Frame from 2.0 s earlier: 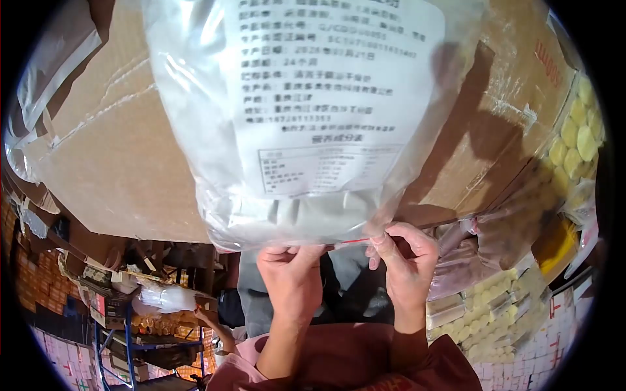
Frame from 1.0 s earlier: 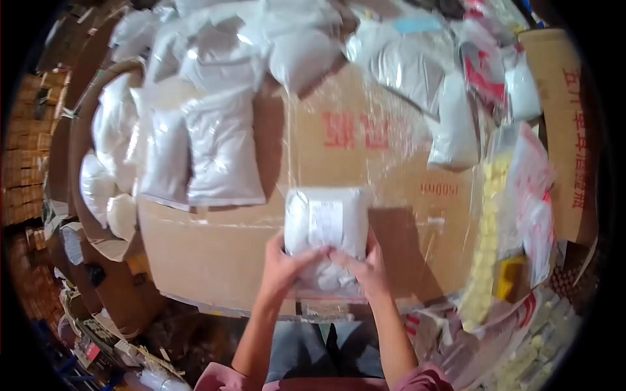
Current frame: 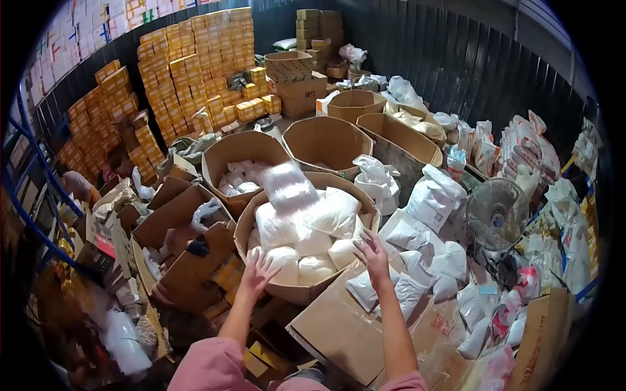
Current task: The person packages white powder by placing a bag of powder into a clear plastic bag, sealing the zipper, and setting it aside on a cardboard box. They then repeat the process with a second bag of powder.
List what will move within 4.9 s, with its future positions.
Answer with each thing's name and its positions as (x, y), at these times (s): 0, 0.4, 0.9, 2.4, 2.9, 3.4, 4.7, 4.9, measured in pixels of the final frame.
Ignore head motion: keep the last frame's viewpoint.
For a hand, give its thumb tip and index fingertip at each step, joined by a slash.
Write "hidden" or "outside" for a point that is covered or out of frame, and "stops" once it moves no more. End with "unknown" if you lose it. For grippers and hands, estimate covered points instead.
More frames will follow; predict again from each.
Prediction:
clear zip bag with red seal: hidden hidden hidden (422, 382) (437, 365) (430, 364) (465, 355) (465, 354)
left hand: (254, 253)/(260, 251) (261, 362)/(263, 365) (353, 285)/(354, 281) (410, 372)/(407, 373) (431, 340)/(432, 342) (434, 350)/(430, 350) (453, 362)/(457, 356) (454, 361)/(458, 356)
right hand: (360, 247)/(363, 234) outside outside (438, 387)/(438, 387) (453, 389)/(452, 387) (451, 366)/(443, 364) (462, 360)/(453, 357) (459, 361)/(451, 357)

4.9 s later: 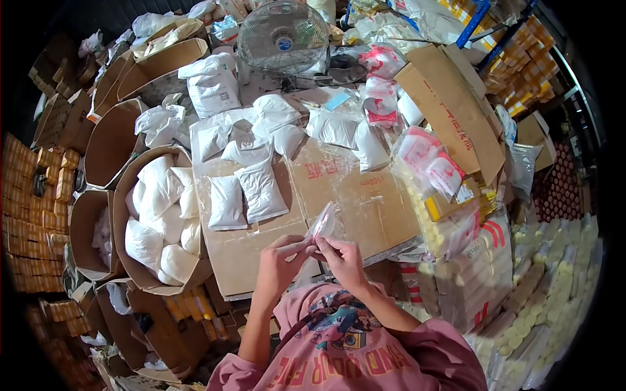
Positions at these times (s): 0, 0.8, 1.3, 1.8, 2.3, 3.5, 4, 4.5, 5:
clear zip bag with red seal: (322, 228) (321, 233) (320, 239) (316, 247) (328, 243) (293, 272) (264, 324) (244, 331) (243, 325)
left hand: (311, 250)/(311, 240) (305, 250)/(307, 245) (303, 261)/(304, 249) (298, 261)/(300, 254) (314, 259)/(314, 255) (280, 273)/(276, 281) (270, 305)/(267, 295) (214, 309)/(215, 307) (232, 291)/(236, 294)
right hand: (321, 241)/(310, 241) (320, 245)/(312, 243) (312, 250)/(312, 250) (306, 258)/(309, 257) (317, 253)/(319, 255) (300, 273)/(300, 264) (287, 300)/(287, 298) (287, 310)/(288, 310) (286, 312)/(283, 304)

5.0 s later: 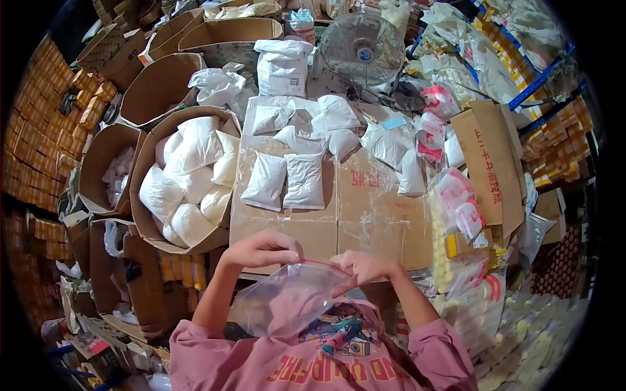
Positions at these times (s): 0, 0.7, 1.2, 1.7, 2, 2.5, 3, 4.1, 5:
clear zip bag with red seal: (289, 298) (307, 282) (271, 296) (313, 271) (310, 238) (309, 218) (321, 215) (337, 258) (333, 259)
white powder bag: (304, 181) (304, 181) (304, 181) (304, 181) (304, 181) (305, 187) (317, 191) (337, 229) (334, 230)
left hand: (297, 258)/(297, 264) (290, 290)/(285, 285) (275, 267)/(268, 258) (301, 248)/(297, 245) (293, 221)/(292, 221) (288, 196)/(293, 202) (292, 201)/(292, 204) (319, 253)/(318, 252) (318, 251)/(316, 256)
right hand: (334, 294)/(329, 286) (324, 237)/(311, 251) (303, 276)/(308, 280) (331, 256)/(332, 257) (325, 229)/(327, 228) (320, 198)/(324, 205) (331, 199)/(330, 206) (358, 259)/(356, 256) (353, 251)/(355, 255)

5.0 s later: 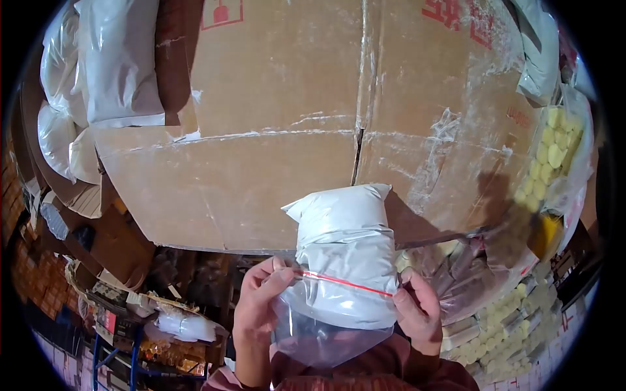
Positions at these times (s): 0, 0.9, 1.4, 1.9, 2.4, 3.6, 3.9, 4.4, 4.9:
clear zip bag with red seal: (331, 325) (339, 308) (348, 294) (351, 303) (343, 288) (347, 283) (348, 284) (348, 287) (341, 239)
white powder bag: (344, 254) (325, 236) (336, 233) (340, 228) (335, 217) (337, 222) (341, 215) (342, 234) (336, 280)
left hand: (289, 272)/(284, 281) (295, 291)/(289, 284) (316, 269)/(308, 281) (309, 274)/(303, 279) (311, 242)/(306, 247) (315, 244)/(310, 245) (331, 259)/(318, 251) (321, 257)/(300, 261) (291, 310)/(292, 297)
right hand: (395, 292)/(397, 295) (391, 288)/(405, 274) (386, 264)/(389, 266) (391, 286)/(400, 270) (380, 236)/(385, 238) (365, 239)/(371, 233) (360, 260)/(375, 251) (361, 248)/(371, 239) (393, 291)/(385, 275)

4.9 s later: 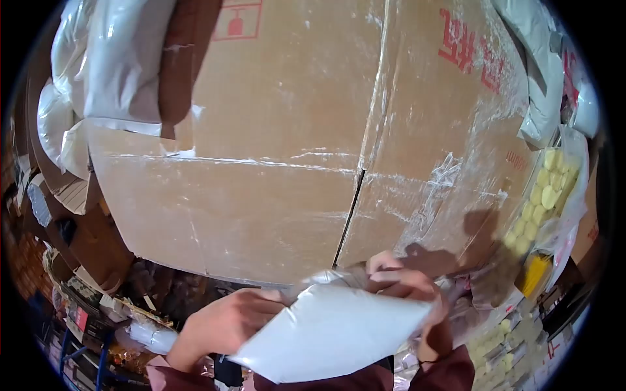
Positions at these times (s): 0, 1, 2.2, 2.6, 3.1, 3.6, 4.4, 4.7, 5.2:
clear zip bag with red seal: (333, 282) (352, 288) outside (353, 369) (353, 349) (355, 382) (336, 386) (345, 390) outside
white powder bag: (331, 330) (327, 316) outside (359, 366) (358, 346) (363, 379) (347, 383) (360, 387) outside
left hand: (274, 347)/(276, 335) (277, 327)/(274, 313) outside (305, 376)/(310, 370) (297, 366)/(299, 362) (288, 390)/(288, 390) (287, 376)/(284, 373) (305, 389)/(304, 386) outside
right hand: (382, 335)/(375, 319) (380, 333)/(388, 322) outside (388, 364)/(392, 364) (369, 359)/(368, 353) (380, 384)/(388, 376) outside outside outside

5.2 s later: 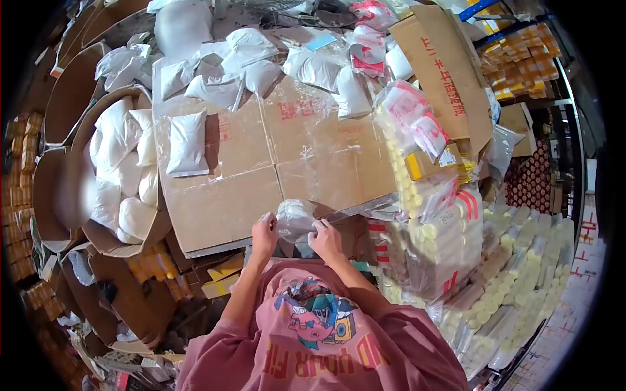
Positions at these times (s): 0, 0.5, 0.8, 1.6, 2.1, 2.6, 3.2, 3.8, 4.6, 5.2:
clear zip bag with red seal: (295, 221) (296, 222) (296, 222) (303, 223) (300, 192) (285, 170) (284, 187) (279, 187) (276, 183) (278, 179)
white powder bag: (295, 218) (296, 219) (295, 219) (303, 221) (300, 192) (285, 167) (283, 182) (278, 183) (275, 179) (276, 176)
left hand: (275, 223)/(274, 221) (273, 225)/(273, 224) (274, 225)/(273, 224) (278, 229)/(280, 226) (271, 193)/(272, 194) (268, 196)/(269, 198) (296, 212)/(293, 210) (303, 209)/(302, 208) (300, 212)/(302, 209) (294, 205)/(294, 204)
right hand: (315, 231)/(316, 228) (319, 227)/(321, 224) (317, 227)/(320, 226) (327, 222)/(328, 223) (324, 188)/(324, 189) (308, 197)/(308, 188) (306, 203)/(307, 205) (307, 208)/(308, 209) (306, 210)/(310, 205) (304, 205)/(309, 202)

